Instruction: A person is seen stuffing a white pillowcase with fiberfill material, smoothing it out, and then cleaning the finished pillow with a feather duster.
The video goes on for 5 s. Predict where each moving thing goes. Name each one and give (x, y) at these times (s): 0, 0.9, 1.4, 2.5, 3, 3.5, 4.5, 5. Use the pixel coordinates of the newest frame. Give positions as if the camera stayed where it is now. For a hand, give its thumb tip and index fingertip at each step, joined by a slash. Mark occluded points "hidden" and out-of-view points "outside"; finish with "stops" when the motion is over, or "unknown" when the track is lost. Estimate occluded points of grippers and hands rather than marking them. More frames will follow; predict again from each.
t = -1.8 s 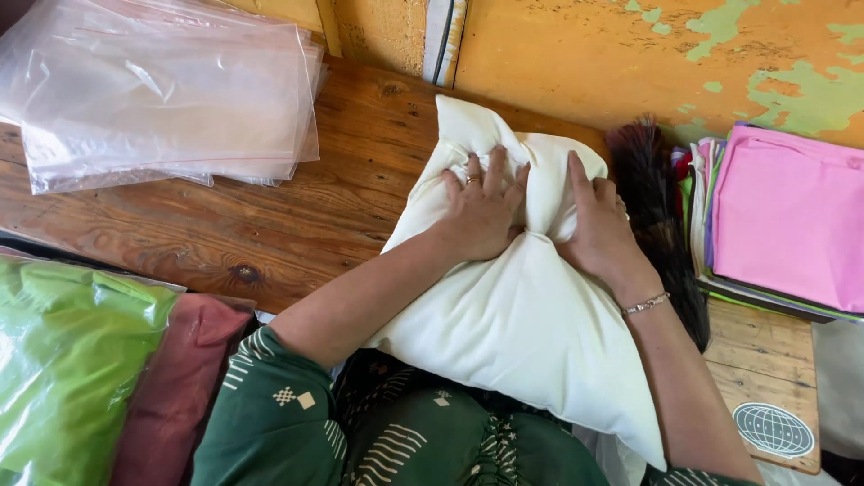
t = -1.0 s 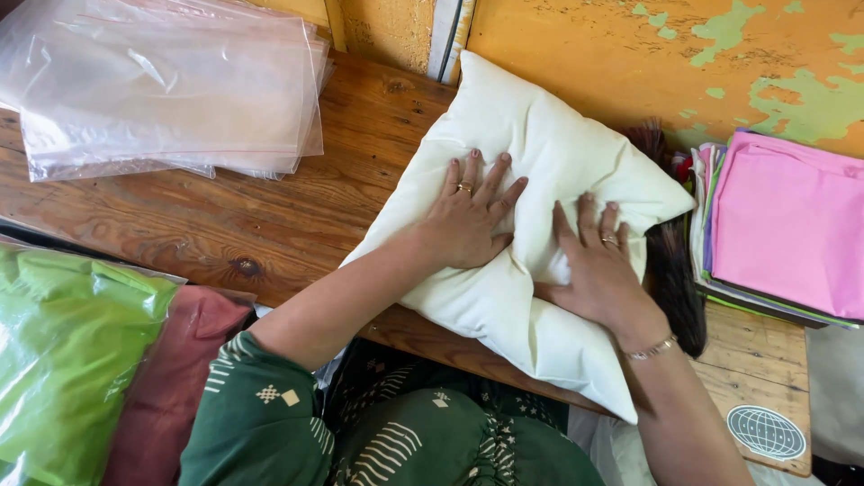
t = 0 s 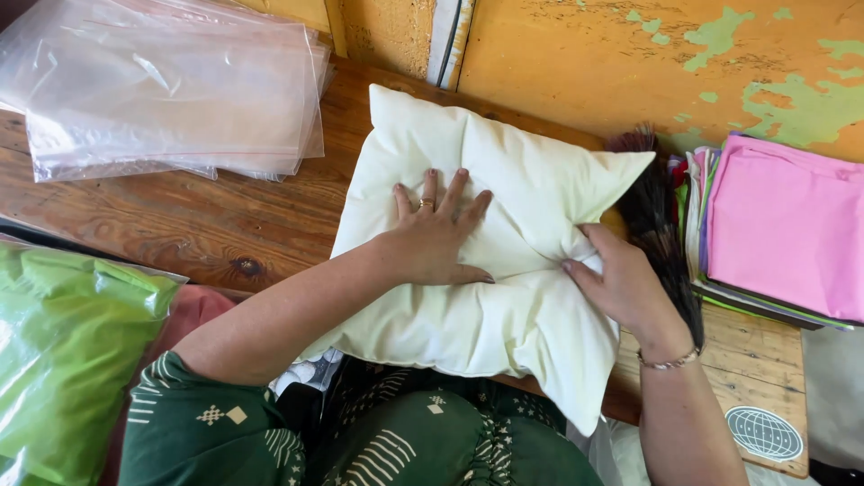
white pillow: (489, 250) (487, 234) (510, 230) (520, 255) (515, 258) (521, 282) (511, 285) (531, 251)
left hand: (494, 279)/(487, 191) (510, 246)/(505, 213) (511, 325)/(531, 256) (485, 304)/(483, 266) (514, 242)/(518, 180) (485, 182)/(464, 125) (474, 327)/(521, 207) (504, 245)/(511, 155)
right hand: (567, 265)/(573, 230) (560, 248)/(571, 208) (551, 349)/(543, 270) (547, 340)/(580, 326) (523, 256)/(544, 178) (613, 231)/(636, 184) (514, 315)/(546, 232) (594, 301)/(642, 217)

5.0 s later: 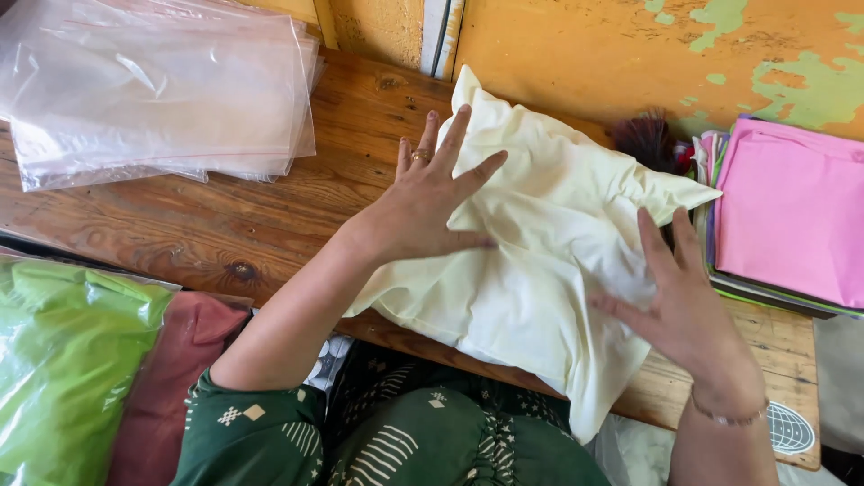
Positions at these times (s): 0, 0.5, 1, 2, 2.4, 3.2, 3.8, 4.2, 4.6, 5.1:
white pillow: (529, 250) (531, 236) (536, 247) (529, 201) (524, 245) (517, 245) (514, 248) (524, 245) (502, 269) (496, 272)
left hand: (501, 244)/(506, 151) (496, 266)/(501, 256) (496, 208)/(465, 168) (514, 260)/(507, 183) (488, 279)/(471, 253) (518, 197)/(513, 180) (521, 216)/(527, 186) (525, 177)/(493, 119) (530, 215)/(530, 172) (528, 222)/(523, 167)
right hand: (595, 299)/(644, 210) (638, 305)/(618, 291) (611, 240)/(621, 228) (525, 293)/(554, 216) (557, 298)/(564, 263) (533, 202)/(552, 162) (563, 194)/(567, 171) (582, 161)/(631, 148) (525, 194)/(524, 180) (501, 230)/(507, 234)

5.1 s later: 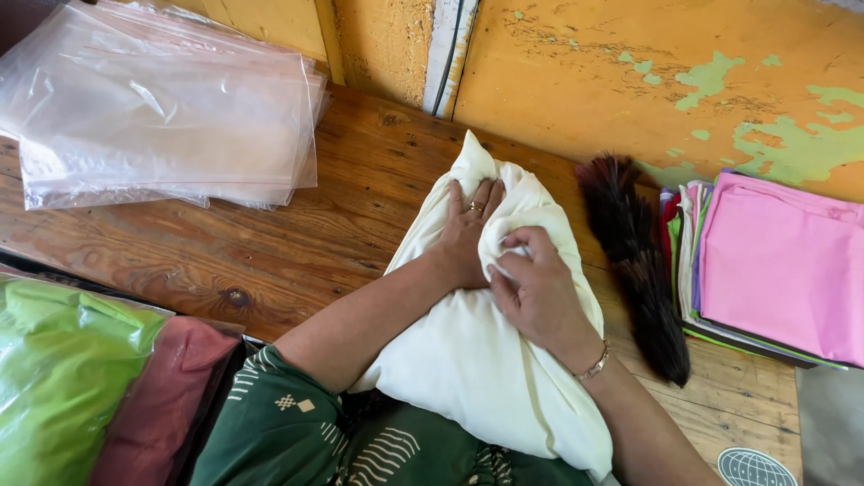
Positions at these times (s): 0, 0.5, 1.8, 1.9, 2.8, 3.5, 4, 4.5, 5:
white pillow: (486, 311) (485, 309) (492, 262) (497, 260) (511, 257) (541, 263) (563, 267) (502, 273) (497, 305)
left hand: (518, 262)/(515, 208) (519, 268)/(516, 208) (480, 201)/(456, 191) (456, 194)/(443, 197) (511, 227)/(501, 182) (482, 207)/(469, 195) (488, 235)/(441, 247) (493, 262)/(495, 210) (462, 278)/(447, 245)
right hand: (491, 271)/(498, 274) (502, 282)/(489, 249) (581, 300)/(592, 292) (613, 260)/(614, 250) (556, 238)/(554, 216) (632, 235)/(667, 202) (707, 213)/(727, 193) (500, 345)/(503, 292) (558, 325)/(567, 315)

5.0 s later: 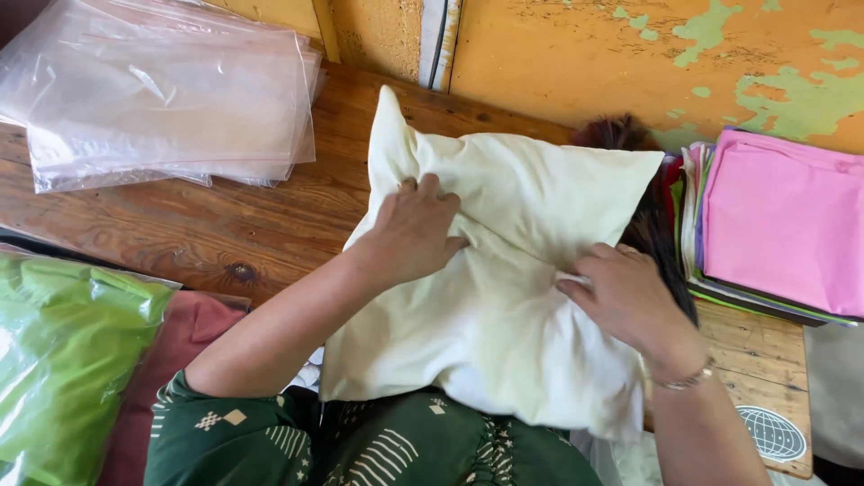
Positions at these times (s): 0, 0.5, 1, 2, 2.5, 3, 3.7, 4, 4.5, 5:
white pillow: (499, 270) (486, 271) (482, 274) (496, 259) (492, 256) (494, 257) (502, 243) (490, 231) (488, 204) (458, 192)
left hand: (463, 243)/(448, 212) (491, 195)/(487, 149) (505, 216)/(493, 174) (528, 233)/(514, 162) (525, 235)/(520, 177) (499, 201)/(497, 146) (444, 152)/(440, 127) (503, 233)/(481, 145) (506, 178)/(462, 133) (530, 261)/(525, 205)
right hand: (560, 288)/(570, 279) (505, 230)/(512, 186) (505, 218)/(518, 174) (592, 175)/(605, 174) (576, 179)/(583, 175) (583, 187)/(594, 182) (594, 168)/(618, 145) (538, 271)/(555, 195) (610, 206)/(657, 184) (471, 262)/(481, 250)

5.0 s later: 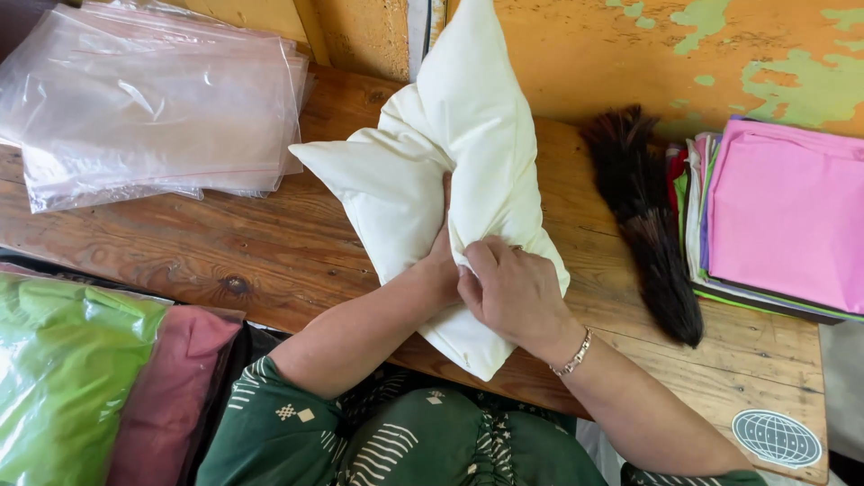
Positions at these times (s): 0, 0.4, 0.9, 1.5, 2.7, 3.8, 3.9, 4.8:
white pillow: (452, 203) (475, 209) (475, 205) (479, 207) (511, 227) (509, 251) (513, 255) (500, 254)
dark feather duster: (645, 223) (645, 223) (645, 223) (645, 223) (645, 223) (558, 211) (657, 213) (621, 239)
left hand: (526, 273)/(522, 214) (557, 304)/(537, 264) (538, 285)/(540, 247) (456, 187)/(423, 122) (433, 257)/(461, 234) (483, 212)/(462, 150) (486, 213)/(463, 151) (468, 197)/(444, 131)
right hand: (465, 274)/(475, 262) (595, 193)/(627, 185) (588, 203)/(609, 187) (543, 248)/(595, 186) (627, 245)/(657, 234) (648, 280)/(638, 235) (711, 285)/(712, 251) (612, 319)/(651, 296)

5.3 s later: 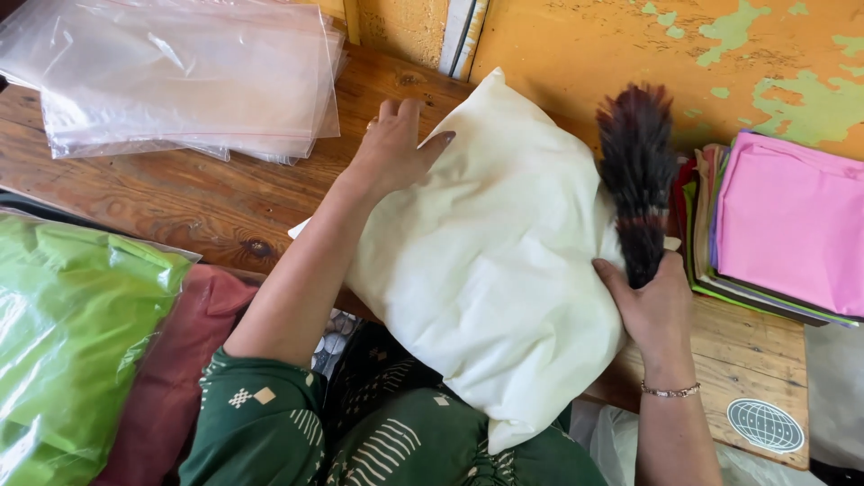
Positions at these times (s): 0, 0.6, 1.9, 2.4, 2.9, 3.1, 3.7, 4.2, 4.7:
white pillow: (489, 257) (530, 264) (539, 261) (528, 280) (524, 259) (514, 257) (523, 259) (524, 257) (540, 240)
dark feather duster: (639, 186) (672, 130) (542, 244) (671, 237) (623, 200) (534, 193) (508, 211) (696, 253) (749, 140)
left hand: (446, 142)/(421, 112) (477, 170)/(432, 116) (529, 173)/(488, 166) (436, 212)/(439, 221) (458, 234)/(444, 208) (519, 224)/(494, 180) (502, 234)/(506, 185) (519, 173)/(497, 137) (477, 126)/(458, 137)
right hand: (593, 256)/(644, 257) (671, 220)/(704, 196) (595, 345)/(590, 303) (638, 330)/(673, 309) (650, 277)/(674, 250) (605, 286)/(586, 253) (579, 305)/(554, 262) (671, 342)/(692, 335) (725, 249)/(754, 231)

